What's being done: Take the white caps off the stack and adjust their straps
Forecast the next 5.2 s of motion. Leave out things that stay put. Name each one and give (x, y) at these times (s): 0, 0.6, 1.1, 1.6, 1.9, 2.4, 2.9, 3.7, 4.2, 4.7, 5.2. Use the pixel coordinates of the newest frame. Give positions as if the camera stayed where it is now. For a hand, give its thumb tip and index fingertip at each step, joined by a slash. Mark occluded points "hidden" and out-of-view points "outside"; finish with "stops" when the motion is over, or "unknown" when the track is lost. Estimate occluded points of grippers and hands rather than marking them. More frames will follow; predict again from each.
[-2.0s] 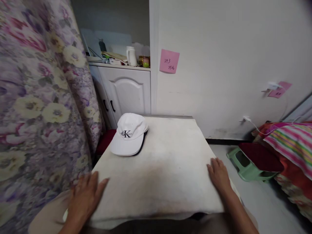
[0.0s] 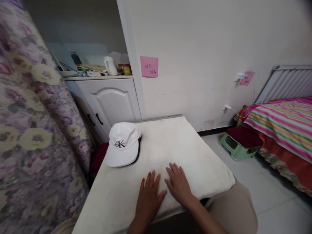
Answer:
right hand: (168, 180)/(166, 169) (169, 179)/(167, 169) (169, 179)/(167, 169) (169, 180)/(167, 170) (170, 181)/(167, 171) (170, 181)/(167, 171) (166, 173)/(164, 166) (159, 172)/(160, 175) stops

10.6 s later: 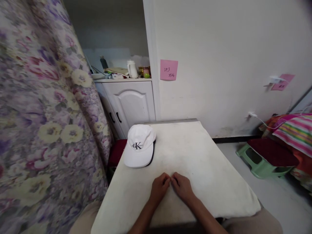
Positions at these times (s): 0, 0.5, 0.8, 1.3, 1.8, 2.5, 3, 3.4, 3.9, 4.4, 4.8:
left hand: (169, 179)/(170, 183) (169, 179)/(170, 183) (169, 179)/(169, 182) (170, 181)/(166, 182) (172, 176)/(167, 180) (167, 167)/(169, 181) (167, 167)/(172, 181) (163, 159)/(171, 172) (158, 152)/(166, 165) (159, 145)/(166, 158) (157, 143)/(165, 157)
right hand: (172, 178)/(173, 183) (171, 178)/(173, 184) (171, 179)/(172, 184) (169, 180)/(172, 184) (169, 176)/(171, 185) (174, 167)/(173, 182) (175, 166)/(174, 181) (179, 159)/(176, 177) (183, 151)/(179, 166) (186, 145)/(182, 160) (188, 143)/(184, 158)

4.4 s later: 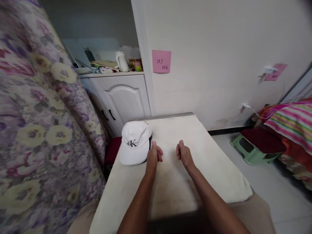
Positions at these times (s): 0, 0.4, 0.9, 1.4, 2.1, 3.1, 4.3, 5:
white cap with black CK logo: (135, 142) (135, 142) (135, 142) (135, 142) (135, 142) (135, 142) (128, 142) (164, 160)
left hand: (154, 142)/(162, 155) (151, 140)/(160, 154) (151, 141)/(159, 155) (151, 140)/(159, 153) (160, 150)/(161, 159) (120, 166)/(119, 166) (116, 160)/(115, 159) (147, 155)/(148, 153)
right hand: (181, 140)/(177, 156) (183, 138)/(180, 153) (185, 137)/(181, 152) (186, 136)/(182, 152) (177, 146)/(177, 156) (148, 155)/(149, 153) (137, 148)/(139, 147) (181, 160)/(173, 156)

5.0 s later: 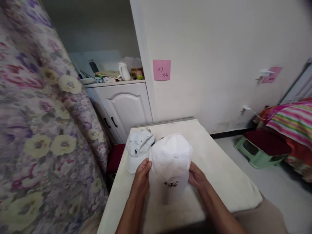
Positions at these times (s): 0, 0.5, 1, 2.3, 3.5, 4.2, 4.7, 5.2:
white cap with black CK logo: (170, 166) (179, 171) (188, 182) (192, 189) (199, 216) (196, 223) (194, 215) (194, 216)
left hand: (153, 162)/(153, 159) (158, 158)/(161, 155) (163, 164)/(163, 166) (175, 179)/(173, 184) (178, 177)/(177, 179) (174, 177)/(170, 181) (173, 173)/(170, 176) (174, 173)/(170, 175)
right hand: (188, 165)/(179, 161) (196, 162)/(188, 162) (213, 176)/(207, 176) (200, 161)/(198, 165) (204, 161)/(201, 166) (182, 171)/(188, 175) (177, 167)/(184, 170) (176, 166)/(183, 170)

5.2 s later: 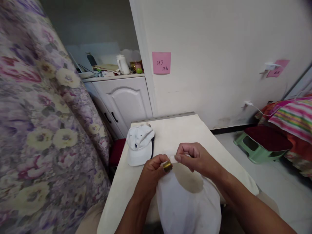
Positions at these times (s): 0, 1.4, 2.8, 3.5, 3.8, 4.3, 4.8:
white cap with black CK logo: (189, 205) (190, 203) (193, 204) (192, 208) (194, 207) stops
left hand: (171, 166)/(167, 168) (173, 163)/(171, 168) (172, 160)/(168, 170) (172, 163)/(169, 171) (177, 167)/(169, 174) (180, 171)/(171, 176) (179, 171)/(170, 177)
right hand: (173, 159)/(180, 163) (175, 162)/(180, 166) (179, 158)/(179, 159) (183, 164)/(189, 168) (182, 166)/(187, 168) (181, 168)/(186, 171) (184, 171)/(187, 172)

